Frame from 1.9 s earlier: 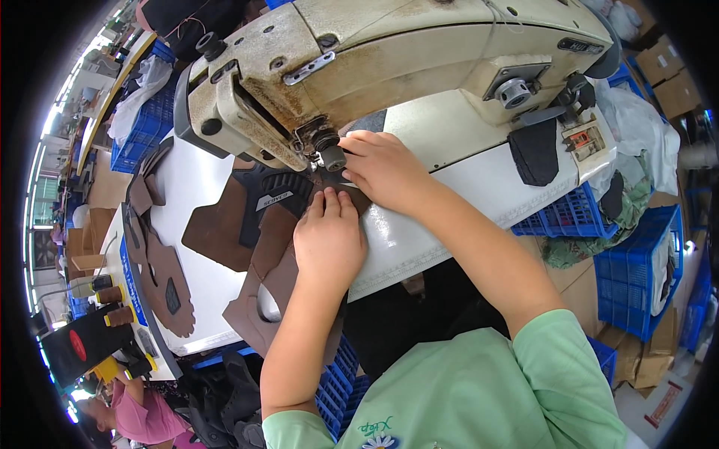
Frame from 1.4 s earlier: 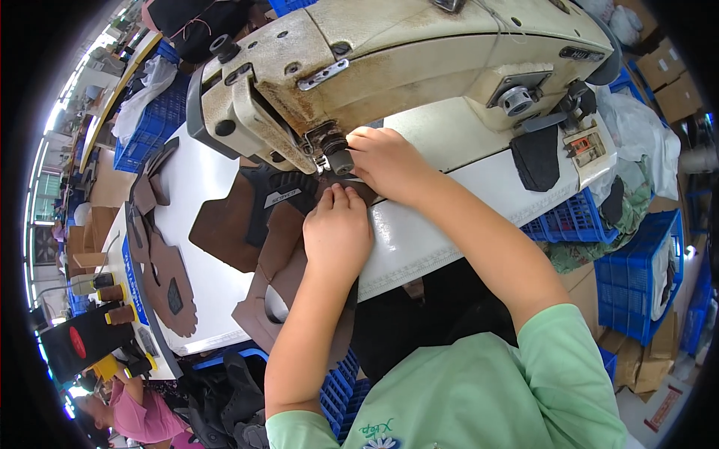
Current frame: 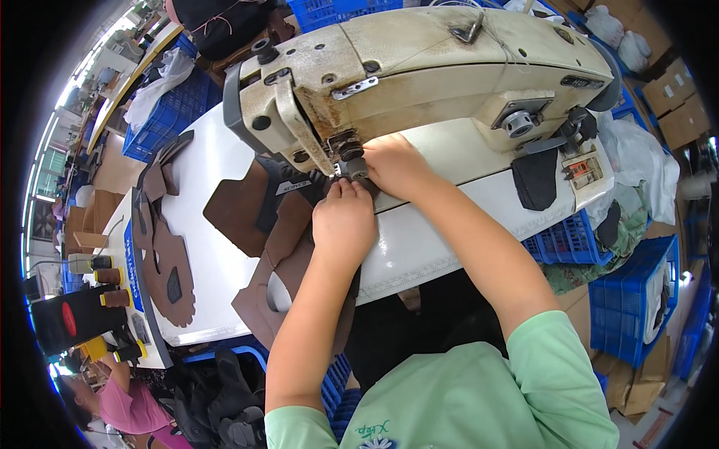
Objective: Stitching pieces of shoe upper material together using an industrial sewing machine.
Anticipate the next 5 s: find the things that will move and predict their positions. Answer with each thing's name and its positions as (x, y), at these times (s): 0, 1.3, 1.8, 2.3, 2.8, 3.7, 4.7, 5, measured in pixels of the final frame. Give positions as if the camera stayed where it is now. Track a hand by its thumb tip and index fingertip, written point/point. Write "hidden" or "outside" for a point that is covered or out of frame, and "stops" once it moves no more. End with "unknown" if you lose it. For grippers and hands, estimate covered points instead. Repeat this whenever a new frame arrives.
brown shoe upper with black patches: (292, 213) (272, 196) (278, 192) (278, 187) (283, 190) (284, 184) (277, 171) (270, 174)
left hand: (358, 205)/(352, 183) (306, 235)/(325, 203) (275, 255)/(281, 209) (256, 226)/(257, 203) (320, 221)/(332, 197) (316, 216)/(329, 196) (315, 201)/(318, 186) (312, 197)/(316, 185)
right hand: (363, 169)/(356, 157) (363, 187)/(364, 170) (366, 198)/(362, 171) (358, 210)/(359, 176) (375, 211)/(361, 196) (380, 202)/(366, 194) (373, 195)/(369, 190) (369, 192)/(366, 186)

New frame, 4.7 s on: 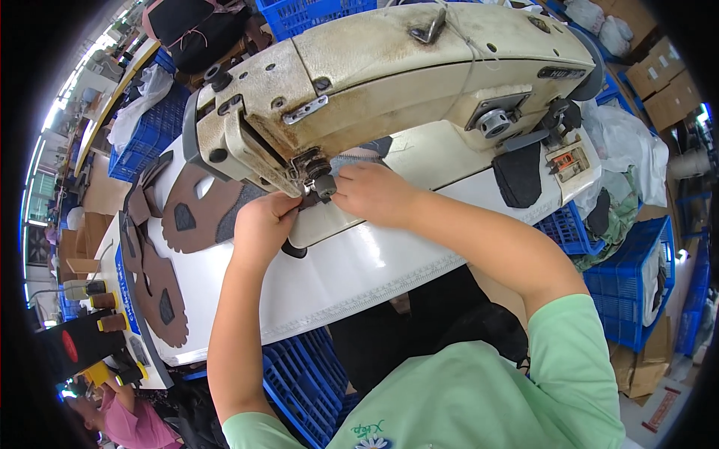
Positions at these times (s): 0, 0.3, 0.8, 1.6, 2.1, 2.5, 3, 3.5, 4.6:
brown shoe upper with black patches: (253, 189) (247, 191) (232, 197) (231, 198) (234, 197) (233, 198) (233, 197) (232, 196) (225, 200)
left hand: (293, 215)/(295, 200) (291, 212)/(294, 198) (296, 209)/(300, 197) (296, 211)/(299, 200) (294, 210)/(303, 199) (297, 203)/(299, 196) (296, 199)/(297, 191) (301, 199)/(298, 188) (290, 201)/(294, 190)
right hand: (351, 205)/(347, 200) (347, 202)/(343, 196) (350, 189)/(341, 186) (345, 198)/(357, 192) (350, 202)/(350, 196) (347, 202)/(347, 194) (340, 193)/(341, 190) stops

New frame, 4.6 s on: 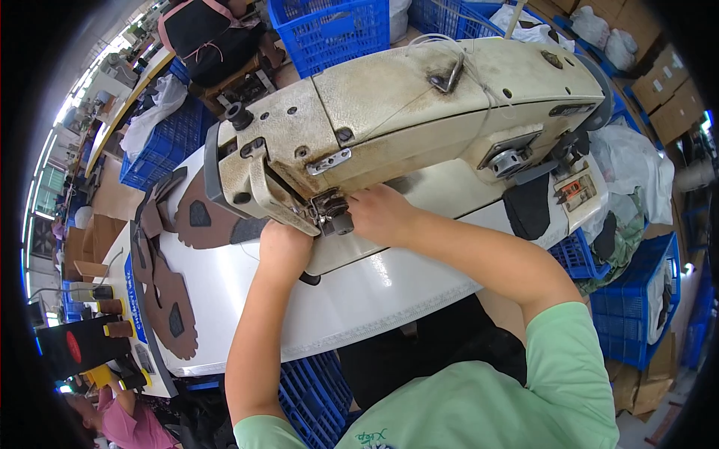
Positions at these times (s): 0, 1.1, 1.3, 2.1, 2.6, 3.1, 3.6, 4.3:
brown shoe upper with black patches: (242, 222) (239, 215) (236, 220) (249, 222) (231, 236) (230, 220) (232, 213) (223, 209)
orange-handled thread snips: (571, 190) (571, 190) (571, 190) (566, 198) (598, 194) (290, 282) (331, 270) (294, 224)
left hand: (306, 226)/(310, 216) (301, 217)/(311, 200) (291, 222)/(302, 205) (276, 213)/(298, 189) (298, 208)/(294, 189) (325, 209)/(318, 183) (311, 205)/(308, 184) (273, 194)/(274, 169)
right hand: (360, 222)/(360, 216) (598, 135)/(595, 126) (596, 107)/(591, 104) (567, 202)/(563, 190) (601, 187)/(594, 179) (281, 272)/(310, 206) (317, 256)/(318, 236) (302, 198)/(294, 210)

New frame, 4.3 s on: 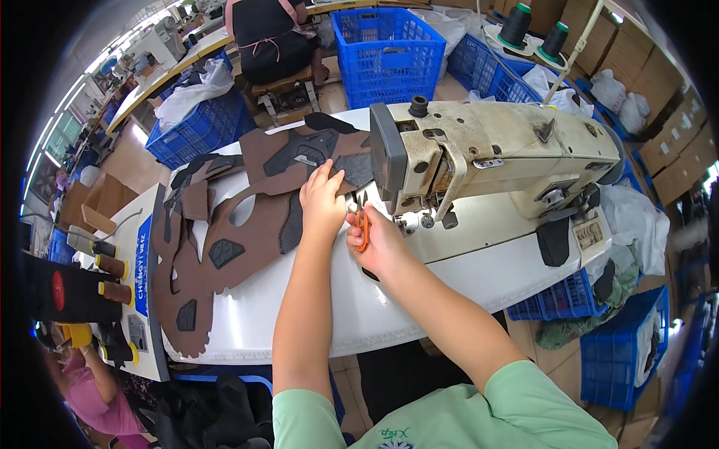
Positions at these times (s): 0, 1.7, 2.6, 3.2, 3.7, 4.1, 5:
brown shoe upper with black patches: (279, 196) (228, 308) (246, 336) (256, 336) (256, 342) (258, 342) (245, 360)
orange-handled thread snips: (361, 224) (482, 344) (455, 350) (489, 258) (464, 345) (395, 338) (423, 421)
left hand: (335, 194)/(340, 172) (214, 400)/(212, 384) (231, 398)/(228, 379) (242, 397)/(242, 383) (245, 395)/(244, 379) (247, 393)/(248, 376) (227, 397)/(209, 368)
right hand: (367, 204)/(358, 213) (429, 336)/(462, 305) (414, 368)/(435, 325) (429, 293)/(413, 284) (415, 378)/(407, 355) (376, 365)/(364, 331) (391, 419)/(386, 381)

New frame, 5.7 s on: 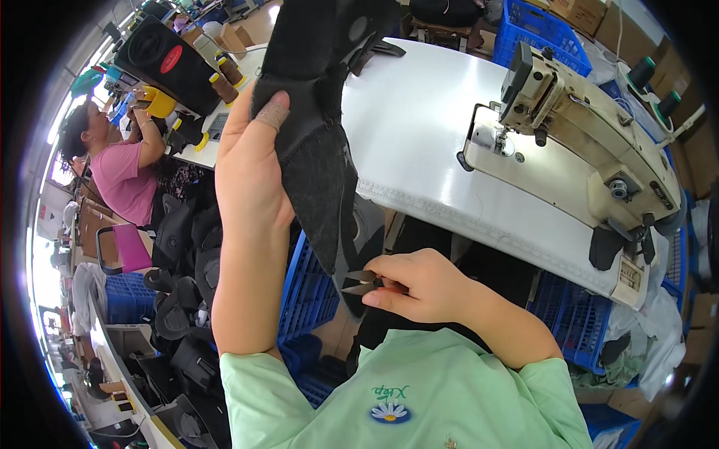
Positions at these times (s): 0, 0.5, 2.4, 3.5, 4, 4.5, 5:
brown shoe upper with black patches: (312, 118) (313, 115) (285, 431) hidden hidden hidden hidden
brown shoe upper with black patches: (312, 76) (312, 76) (312, 76) (325, 62) (379, 127) (394, 139) (422, 147)
orange-handled thread snips: (373, 282) (364, 264) (420, 234) (601, 270) (631, 281) stops
black fabric patch: (604, 248) (604, 248) (604, 248) (604, 248) (604, 248) (612, 249) (441, 236)
left hand: (284, 97)/(294, 72) (284, 94)/(294, 69) (271, 429)/(265, 434) (296, 108)/(286, 96) (382, 202)/(357, 175) (388, 205)/(380, 187) (395, 207)/(404, 203)
right hand: (369, 302)/(376, 278) (355, 279)/(365, 271) (400, 215)/(386, 227) (591, 268)/(601, 254) (606, 266)/(616, 263) (597, 257)/(609, 264) (451, 280)/(472, 242)

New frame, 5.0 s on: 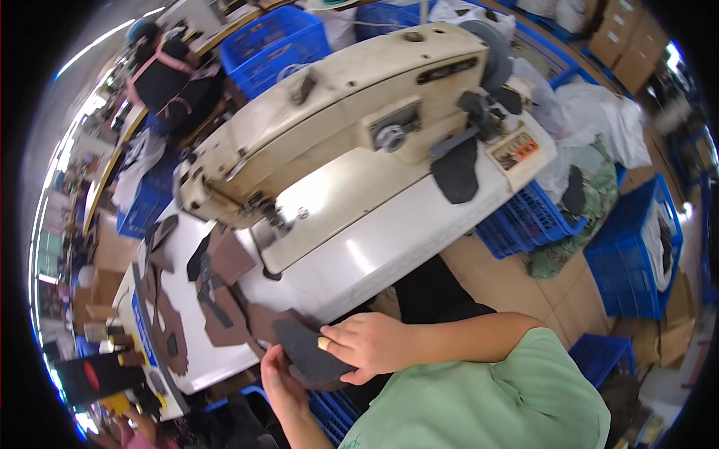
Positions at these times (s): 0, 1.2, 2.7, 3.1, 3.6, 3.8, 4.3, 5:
brown shoe upper with black patches: (238, 309) (295, 292) (287, 287) (287, 279) (286, 273) stops
black fabric patch: (311, 352) (305, 317) (266, 254) (263, 249) stops
left hand: (269, 365)/(276, 347) (298, 310)/(297, 298) (283, 265)/(285, 246) (280, 261)/(279, 241) stops
right hand: (348, 373)/(329, 339) (348, 236)/(333, 213) (320, 271)/(312, 240) (317, 262)/(306, 233) (315, 259)/(307, 230) unknown

